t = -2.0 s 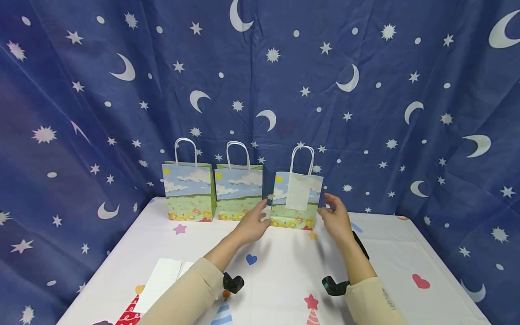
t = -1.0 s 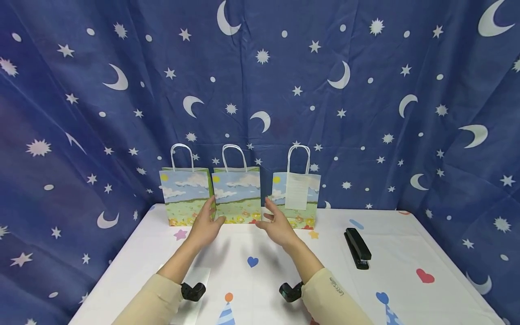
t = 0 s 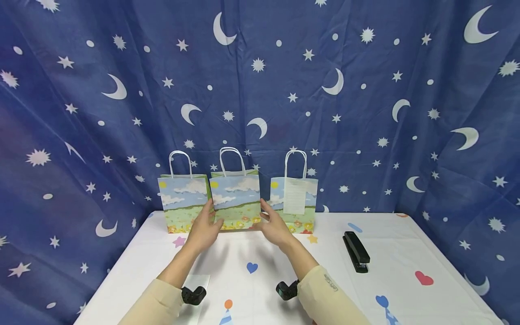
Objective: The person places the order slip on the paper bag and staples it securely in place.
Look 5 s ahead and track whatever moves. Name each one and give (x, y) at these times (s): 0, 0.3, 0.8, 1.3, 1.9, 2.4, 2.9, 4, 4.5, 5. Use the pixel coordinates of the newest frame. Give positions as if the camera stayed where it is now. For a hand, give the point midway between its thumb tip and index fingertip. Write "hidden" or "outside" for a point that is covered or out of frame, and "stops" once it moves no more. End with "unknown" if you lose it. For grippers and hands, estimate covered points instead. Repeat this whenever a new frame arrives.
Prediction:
landscape-print paper bag: (236, 202) (236, 208) (243, 218) (261, 237) (276, 256) (276, 260) (277, 260) (272, 263) stops
left hand: (215, 207) (213, 209) (219, 219) (235, 236) (248, 255) (250, 242) (267, 238) stops
right hand: (256, 211) (258, 214) (271, 225) (290, 232) (297, 233) (298, 240) (290, 234) (279, 242) stops

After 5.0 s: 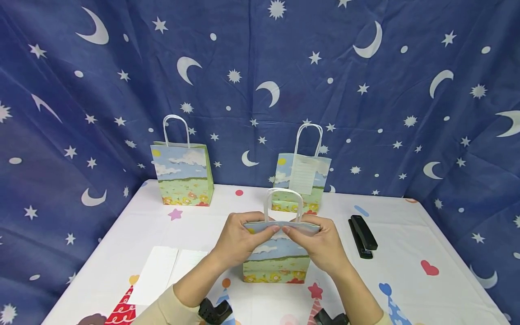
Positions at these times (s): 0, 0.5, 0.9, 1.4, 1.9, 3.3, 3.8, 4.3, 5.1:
white order slip: (187, 269) (187, 269) (187, 269) (187, 269) (187, 269) (189, 285) (207, 279) (230, 276) (266, 264)
left hand: (278, 228) (274, 229) (269, 228) (255, 230) (230, 238) (193, 264) (203, 251) (217, 248) (246, 229)

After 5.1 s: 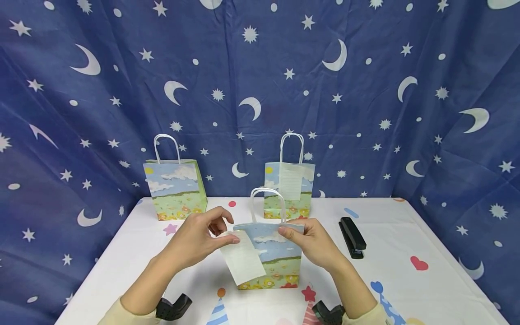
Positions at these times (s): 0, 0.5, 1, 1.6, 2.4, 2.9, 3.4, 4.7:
white order slip: (242, 257) (249, 251) (265, 251) (266, 249) (258, 246) (259, 246) (260, 245) (264, 246)
left hand: (234, 234) (244, 231) (260, 228) (258, 234) (257, 230) (258, 230) (258, 232) (215, 236)

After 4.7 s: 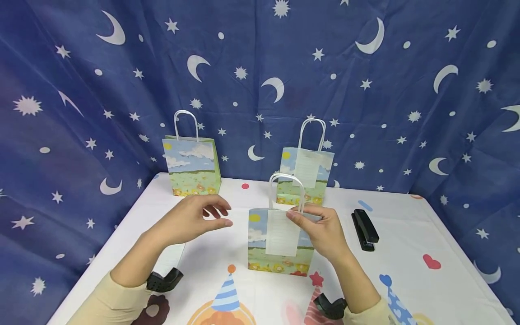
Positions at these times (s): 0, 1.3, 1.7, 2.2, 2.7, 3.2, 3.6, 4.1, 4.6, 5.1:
landscape-print paper bag: (280, 242) (282, 245) (284, 238) (282, 232) (282, 231) (282, 231) (281, 232) (283, 235) (286, 239) (289, 243)
white order slip: (283, 233) (283, 234) (286, 228) (283, 223) (284, 222) (284, 222) (283, 222) (286, 225) (289, 230) (292, 234)
black stapler: (365, 229) (365, 229) (365, 229) (365, 229) (365, 229) (357, 212) (361, 188) (338, 203) (311, 210) (308, 206)
left hand: (232, 218) (272, 221) (274, 220) (268, 216) (266, 215) (270, 215) (272, 213) (275, 216) (280, 220) (282, 224)
right hand: (288, 214) (287, 215) (293, 211) (356, 196) (367, 224) (359, 209) (355, 192) (323, 206) (299, 212) (306, 205)

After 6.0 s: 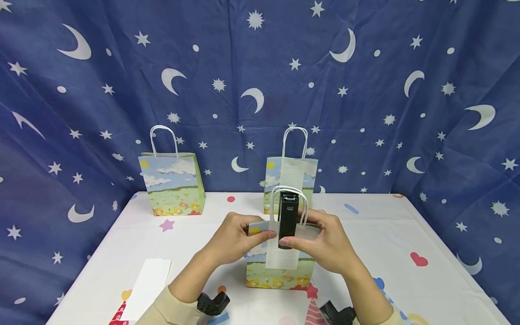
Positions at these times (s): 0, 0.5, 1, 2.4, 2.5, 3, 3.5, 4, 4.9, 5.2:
black stapler: (288, 219) (288, 218) (287, 217) (286, 215) (286, 215) (285, 214) (286, 212) (286, 216) (293, 213) (304, 208)
left hand: (271, 237) (278, 231) (281, 231) (283, 231) (283, 230) (283, 230) (285, 230) (281, 230) (277, 229) (275, 233)
right hand: (282, 230) (282, 230) (281, 230) (279, 229) (279, 228) (279, 226) (279, 225) (281, 225) (293, 215) (297, 213)

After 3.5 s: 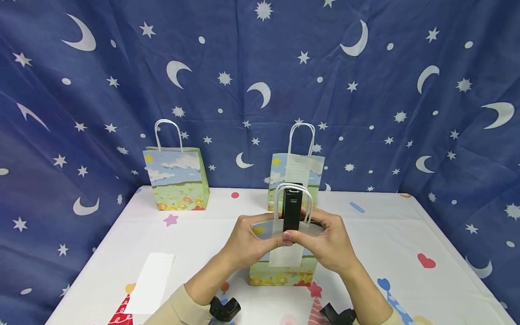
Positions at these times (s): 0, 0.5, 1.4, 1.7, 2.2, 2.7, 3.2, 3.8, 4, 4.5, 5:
landscape-print paper bag: (284, 255) (283, 254) (282, 252) (282, 253) (282, 251) (275, 245) stops
white order slip: (286, 244) (285, 243) (284, 241) (284, 240) (283, 239) (277, 234) stops
black stapler: (292, 211) (291, 215) (299, 213) (311, 208) (355, 186) (362, 186) (358, 201) (350, 217) (347, 219) (347, 223) (347, 225)
left hand: (290, 229) (286, 229) (282, 228) (280, 231) (280, 225) (275, 217) (275, 217) (275, 217) (276, 217) (275, 220) (273, 222)
right hand: (284, 223) (286, 224) (299, 214) (303, 213) (346, 189) (366, 180) (356, 198) (349, 213) (347, 215) (347, 220) (350, 208)

